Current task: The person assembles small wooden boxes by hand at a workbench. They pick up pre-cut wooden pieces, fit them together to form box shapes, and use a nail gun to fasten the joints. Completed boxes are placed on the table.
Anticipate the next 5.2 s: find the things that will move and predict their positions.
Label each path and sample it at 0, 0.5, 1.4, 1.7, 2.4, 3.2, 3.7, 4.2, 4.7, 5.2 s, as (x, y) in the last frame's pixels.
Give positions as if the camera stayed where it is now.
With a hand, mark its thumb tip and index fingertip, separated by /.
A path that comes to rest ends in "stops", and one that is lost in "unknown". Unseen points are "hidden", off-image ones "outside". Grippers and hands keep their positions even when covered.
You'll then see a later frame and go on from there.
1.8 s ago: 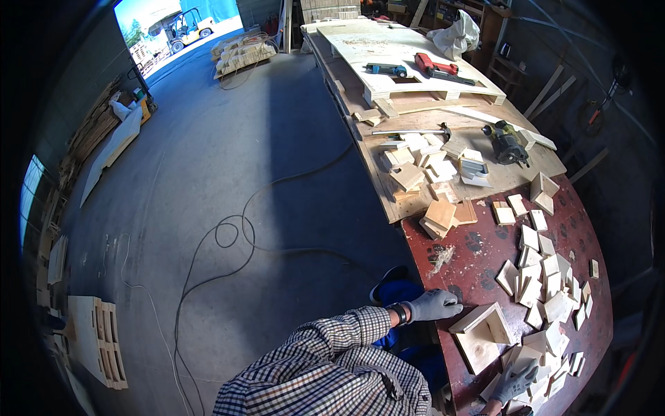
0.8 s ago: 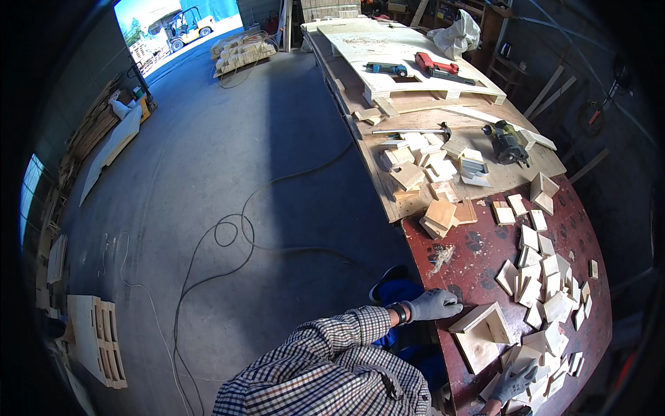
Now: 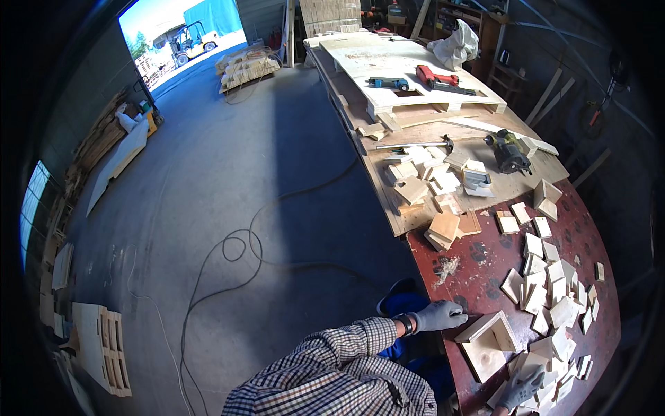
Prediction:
square plywood piece: hidden hidden hidden hidden hidden hidden hidden hidden (534, 378) (515, 358)
left hand: (467, 317)/(453, 320) (467, 318)/(454, 320) (459, 321)/(454, 317) (452, 325)/(456, 318) (447, 320)/(452, 315) (447, 320)/(453, 315) (449, 321)/(453, 316) (449, 321)/(453, 317) (449, 321)/(454, 317) (499, 338)/(503, 316)
right hand: (520, 372)/(542, 367) (522, 372)/(542, 368) (513, 372)/(541, 366) (501, 373)/(534, 366) (504, 371)/(533, 364) (502, 372)/(532, 364) (502, 372)/(532, 364) (502, 371)/(532, 364) (536, 379)/(543, 377) (517, 387)/(517, 370)

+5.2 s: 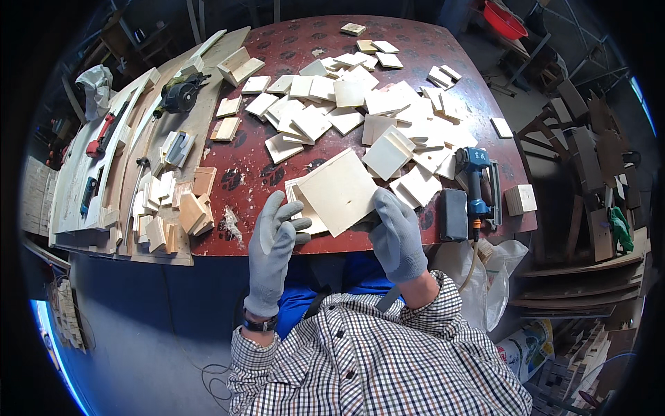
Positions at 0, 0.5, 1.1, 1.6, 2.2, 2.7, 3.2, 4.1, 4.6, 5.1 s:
square plywood piece: (339, 191) (307, 220) (379, 214) (361, 203) (337, 209) (331, 212) (377, 203) (319, 210) stops
left hand: (282, 226)/(279, 195) (281, 227)/(290, 219) (295, 241)/(274, 223) (311, 230)/(290, 207) (310, 238)/(289, 205) (313, 235)/(292, 206) (313, 236)/(294, 205) (319, 232)/(297, 211) stops
right hand: (381, 199)/(361, 189) (345, 230)/(337, 197) (397, 218)/(401, 202) (374, 210)/(380, 194) (353, 213)/(361, 199) (344, 215)/(350, 195) (393, 204)/(401, 188) (339, 223)/(339, 200) stops

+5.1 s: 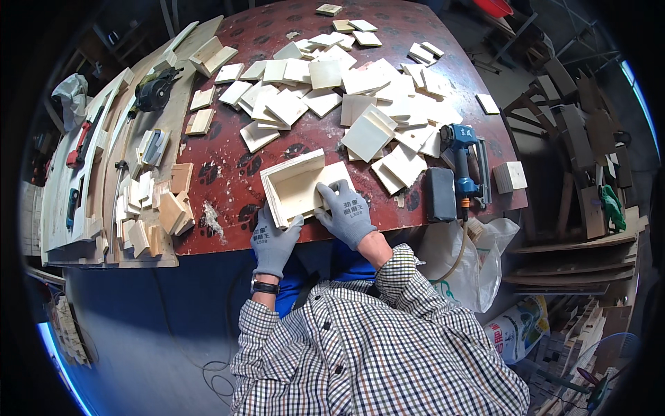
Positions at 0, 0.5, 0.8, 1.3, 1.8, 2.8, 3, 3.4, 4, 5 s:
square plywood piece: (366, 137) (366, 137) (366, 137) (366, 137) (364, 135) (298, 196) (298, 195) (298, 195) (295, 190) (292, 191)
right hand: (319, 211)/(322, 187) (322, 214)/(324, 185) (322, 215)/(324, 185) (365, 176)/(374, 153) (367, 166)/(377, 132) (309, 217)/(319, 181) (326, 209)/(325, 179) (325, 208)/(320, 188) (322, 209)/(324, 183) (358, 152)/(374, 128)

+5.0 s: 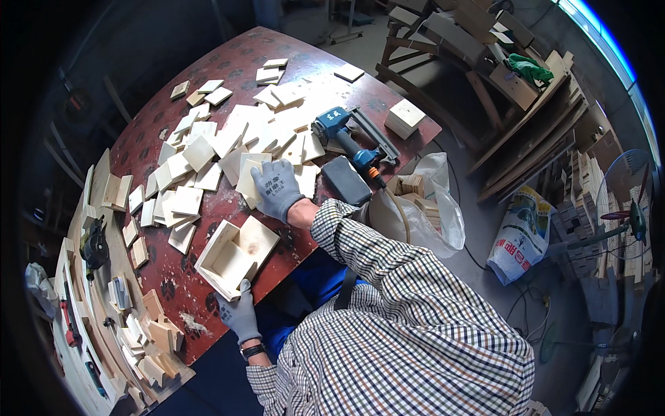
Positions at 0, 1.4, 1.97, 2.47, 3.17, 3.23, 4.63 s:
square plywood piece: (253, 175) (230, 266) (230, 268) stops
right hand: (257, 200)/(255, 172) (263, 263)/(247, 240) (263, 262)/(247, 249) (259, 240)/(251, 226) (275, 236)/(269, 223) (276, 235)/(270, 222) (261, 173)/(257, 167)

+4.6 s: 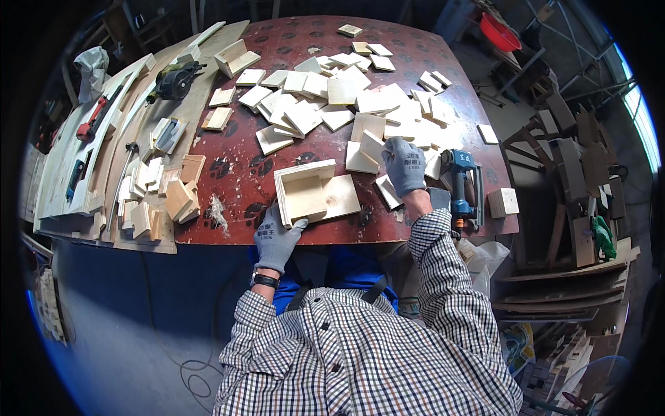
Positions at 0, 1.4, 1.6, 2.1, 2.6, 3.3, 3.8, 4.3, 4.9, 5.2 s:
square plywood piece: (374, 149) (335, 198) (327, 199) (319, 204) (302, 199) (296, 199) (298, 198) (301, 199) (305, 198) (319, 195)
left hand: (305, 221)/(285, 203) (306, 221)/(285, 206) (307, 222)/(284, 207) (301, 223)/(283, 207) (301, 224)/(281, 210) (298, 222)/(275, 212) (296, 223)/(274, 212) (302, 222)/(278, 211) (306, 220)/(285, 208) (313, 217)/(293, 204)
right hand: (386, 152)/(388, 146) (355, 198)/(357, 192) (347, 202)/(349, 196) (333, 220)/(340, 205) (319, 219)/(328, 194) (319, 220)/(325, 194) (319, 221)/(325, 195) (321, 216)/(325, 193) (325, 216)/(325, 191) (336, 214)/(336, 188)

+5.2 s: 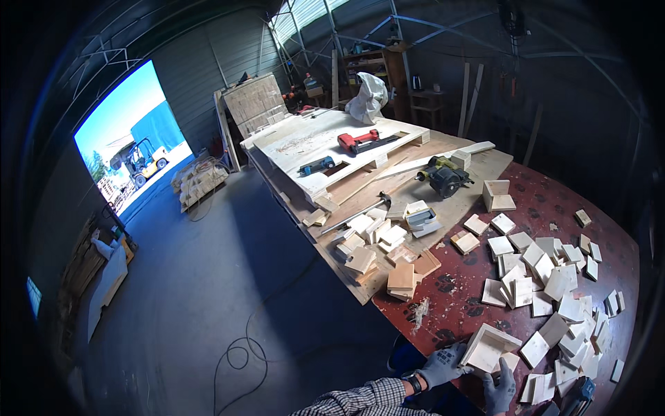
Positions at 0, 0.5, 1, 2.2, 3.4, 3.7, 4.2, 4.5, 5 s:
square plywood piece: (486, 356) (487, 354) (487, 353) (486, 352) (489, 354) (483, 353) (475, 352) stops
right hand: (485, 376)/(500, 359) (488, 372)/(499, 359) (485, 371)/(498, 357) (482, 373)/(500, 357) (485, 373)/(503, 357) (480, 375)/(500, 355) (475, 374)/(494, 356) (475, 373)/(493, 355) (545, 353)/(563, 341)

